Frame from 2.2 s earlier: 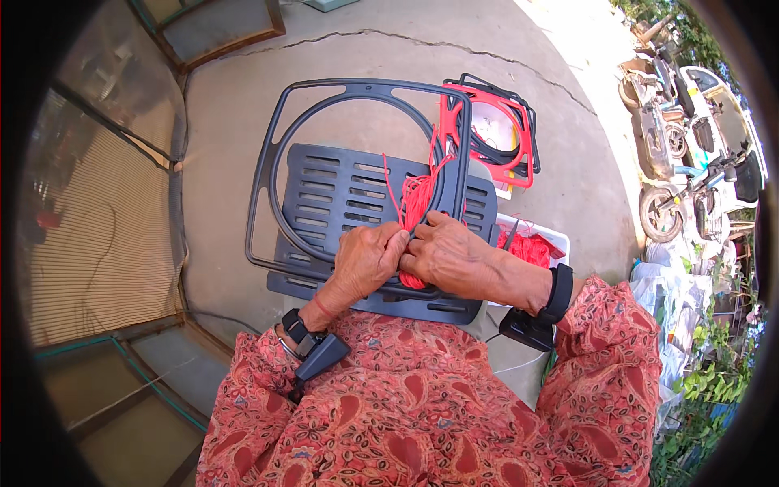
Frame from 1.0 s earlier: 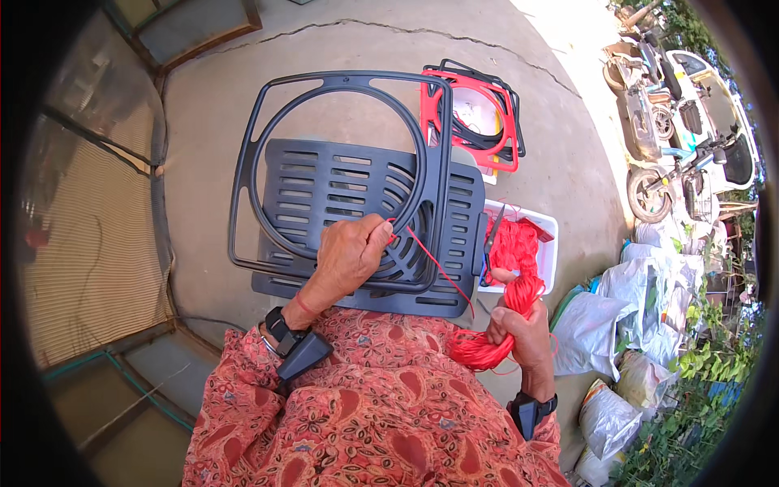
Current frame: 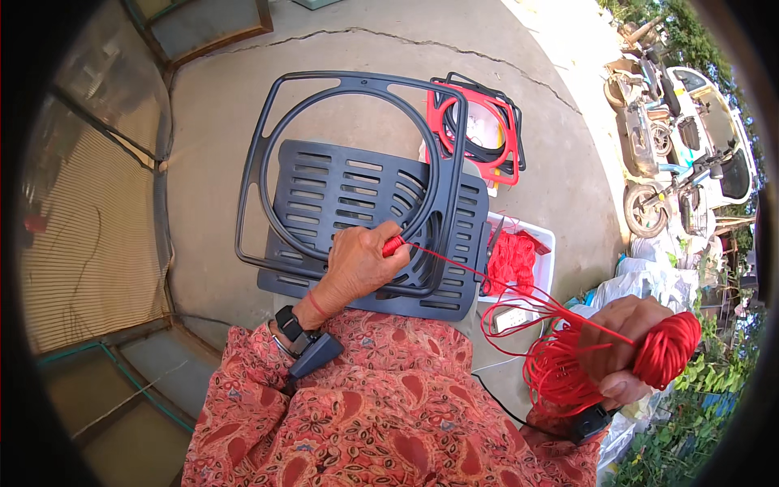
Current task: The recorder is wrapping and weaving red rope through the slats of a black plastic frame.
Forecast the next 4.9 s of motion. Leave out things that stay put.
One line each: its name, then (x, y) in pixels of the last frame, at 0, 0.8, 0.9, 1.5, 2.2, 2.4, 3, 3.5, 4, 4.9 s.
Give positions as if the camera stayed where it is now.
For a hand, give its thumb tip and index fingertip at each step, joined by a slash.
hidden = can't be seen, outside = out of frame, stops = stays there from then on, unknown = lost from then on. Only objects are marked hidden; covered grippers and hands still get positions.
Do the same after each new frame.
bundle of red rope: (611, 359) (393, 155) (395, 158) (417, 151) (416, 226) (414, 216) (405, 248) (409, 232) (543, 355) (479, 342)
right hand: (594, 384)/(610, 374) (395, 172)/(376, 157) (397, 175)/(380, 164) (407, 184)/(398, 178) (398, 214)/(391, 206) (433, 263)/(428, 259) (411, 252)/(398, 245) (403, 253)/(409, 223) (539, 346)/(541, 343) (466, 344)/(478, 339)

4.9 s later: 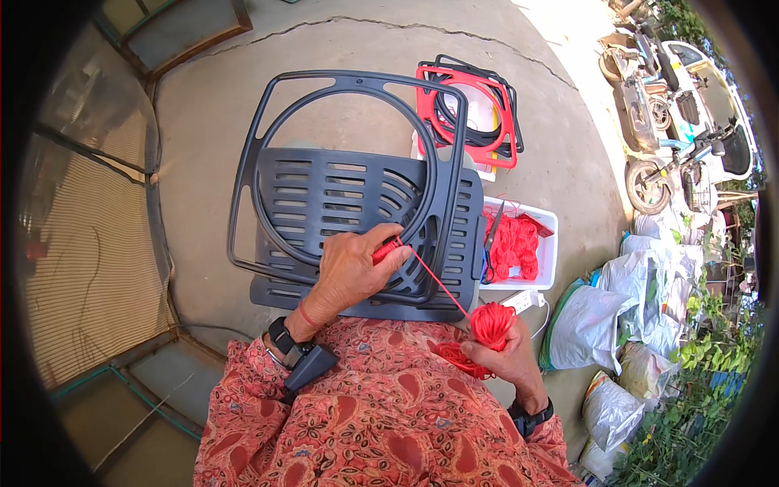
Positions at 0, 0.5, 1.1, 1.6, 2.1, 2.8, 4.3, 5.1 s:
bundle of red rope: (480, 341) (642, 273) (366, 117) (411, 144) (393, 176) (403, 233) (404, 236) (425, 243)
left hand: (405, 245)/(394, 239) (411, 252)/(394, 243) (409, 248)/(395, 247) (411, 249)/(395, 247) (404, 254)/(388, 253) (406, 257)/(391, 251) (396, 241)/(386, 229) (400, 241)/(389, 230)
right hand: (467, 343)/(479, 337) (618, 288)/(637, 244) (362, 138)/(366, 87) (390, 182)/(382, 176) (386, 204)/(378, 197) (399, 234)/(391, 229) (414, 235)/(396, 223) (406, 262)/(422, 222)

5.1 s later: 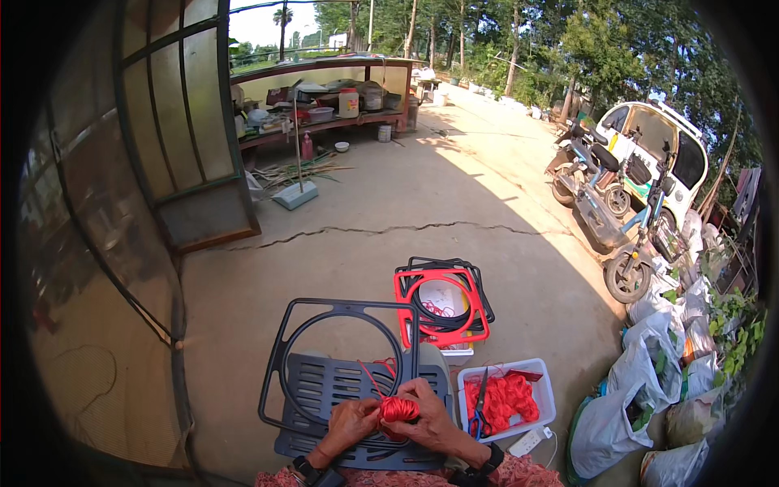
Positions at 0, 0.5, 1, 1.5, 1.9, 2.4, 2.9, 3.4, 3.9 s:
bundle of red rope: (398, 412) (463, 412) (544, 468) (460, 432) (437, 456) (440, 462) (520, 405) (349, 343) (390, 342)
left hand: (387, 415)/(379, 408) (391, 410)/(382, 410) (390, 417)/(380, 416) (384, 408)/(375, 410) (386, 412)/(379, 411) (389, 416)/(381, 410) (396, 416)/(385, 409) (391, 417)/(380, 419) (394, 420)/(379, 426)
right hand: (387, 425)/(394, 399) (462, 406)/(455, 406) (535, 457)/(534, 464) (450, 427)/(448, 412) (422, 463)/(425, 454) (427, 479)/(429, 467) (492, 422)/(503, 396) (352, 353)/(349, 326) (378, 366)/(371, 360)

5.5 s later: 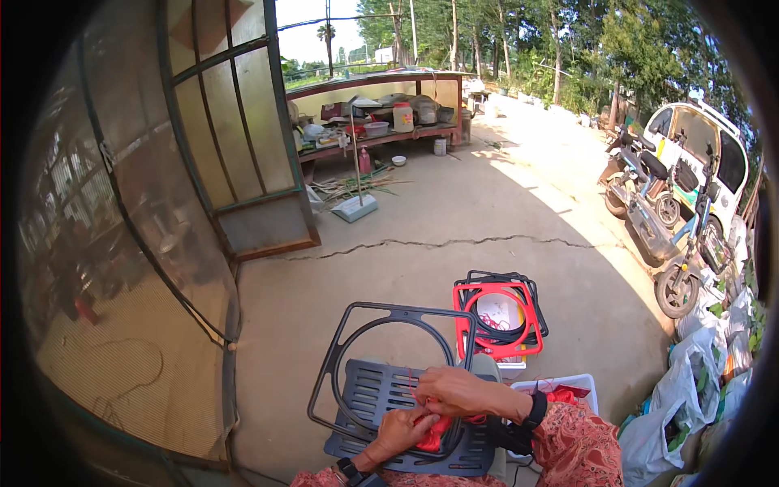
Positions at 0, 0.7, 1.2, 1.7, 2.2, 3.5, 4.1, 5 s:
bundle of red rope: (436, 426) (451, 407) (439, 407) (427, 404) (549, 426) (486, 450) (536, 390) (424, 370)
right hand: (430, 409)/(424, 398) (433, 437)/(432, 433) (436, 408)/(434, 403) (421, 417)/(427, 400) (578, 421)/(561, 417) (469, 459)/(481, 458) (542, 382)/(552, 389) (435, 369)/(418, 362)

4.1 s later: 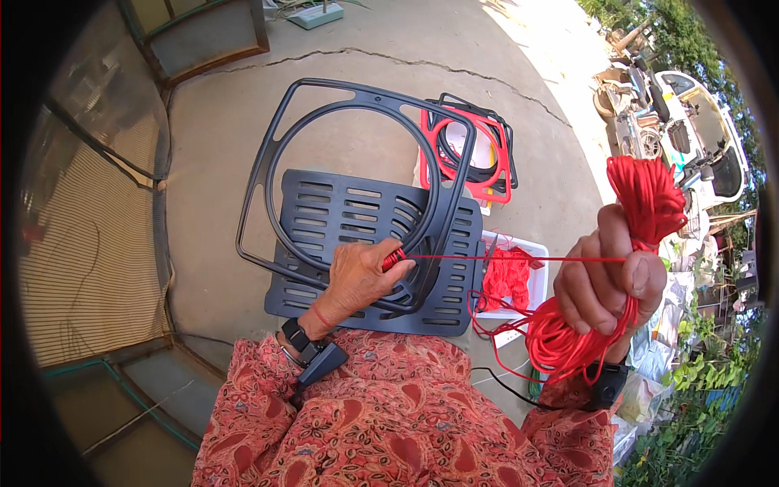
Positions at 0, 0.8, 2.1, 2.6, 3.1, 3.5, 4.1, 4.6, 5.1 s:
bundle of red rope: (609, 268) (397, 192) (424, 259) (421, 250) (418, 241) (415, 247) (402, 281) (401, 283) (548, 329)
left hand: (409, 263)/(396, 249) (407, 264)/(390, 274) (407, 264)/(391, 273) (409, 265)/(396, 268) (404, 255)/(389, 258) (394, 258)/(389, 256) (389, 265)/(385, 255) (395, 254)/(387, 252) (403, 248)/(387, 256)
right hand: (628, 261)/(626, 273) (412, 193)/(389, 179) (418, 230)/(409, 226) (441, 295)/(428, 291) (429, 291)/(422, 272) (394, 300)/(385, 286) (378, 307)/(388, 267) (391, 302)/(396, 273) (559, 314)/(550, 310)

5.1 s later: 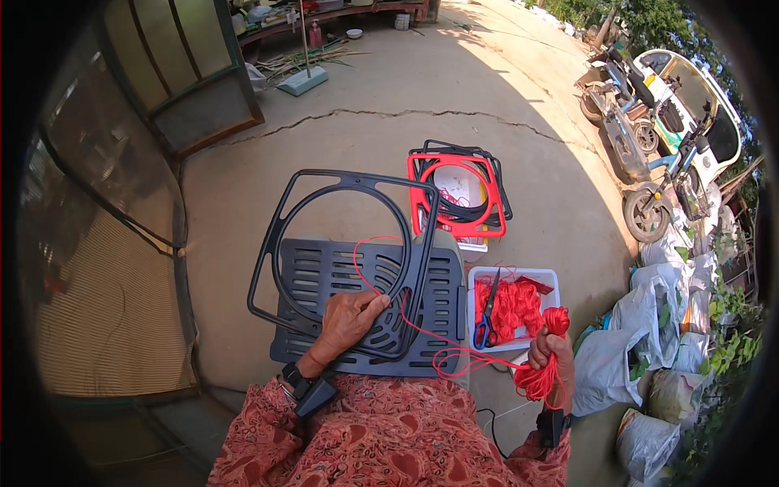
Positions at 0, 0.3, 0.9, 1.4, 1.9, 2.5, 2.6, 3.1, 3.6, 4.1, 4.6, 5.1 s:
bundle of red rope: (544, 356) (546, 394) (462, 365) (505, 256) (361, 177) (387, 219) (391, 212) (401, 271) (396, 293) (390, 297) (397, 288) (380, 303)
left hand: (388, 299)/(378, 306) (391, 301)/(383, 307) (388, 303)/(382, 303) (394, 312)/(384, 307) (391, 310)/(383, 315) (387, 333)/(375, 339) (385, 334)/(373, 337) (392, 333)/(378, 336) (391, 302)/(382, 302) (387, 294)/(382, 300) (385, 295)/(377, 303) (383, 298)/(378, 296)
right hand: (553, 338)/(545, 336) (546, 378)/(547, 371) (442, 371)/(451, 362) (465, 247)/(471, 239) (318, 182)/(325, 156) (373, 252)/(367, 251) (375, 258)/(371, 257) (399, 298)/(382, 299) (398, 308)/(394, 304) (391, 293)/(389, 277) (386, 330)/(387, 325) (379, 293)/(376, 284)

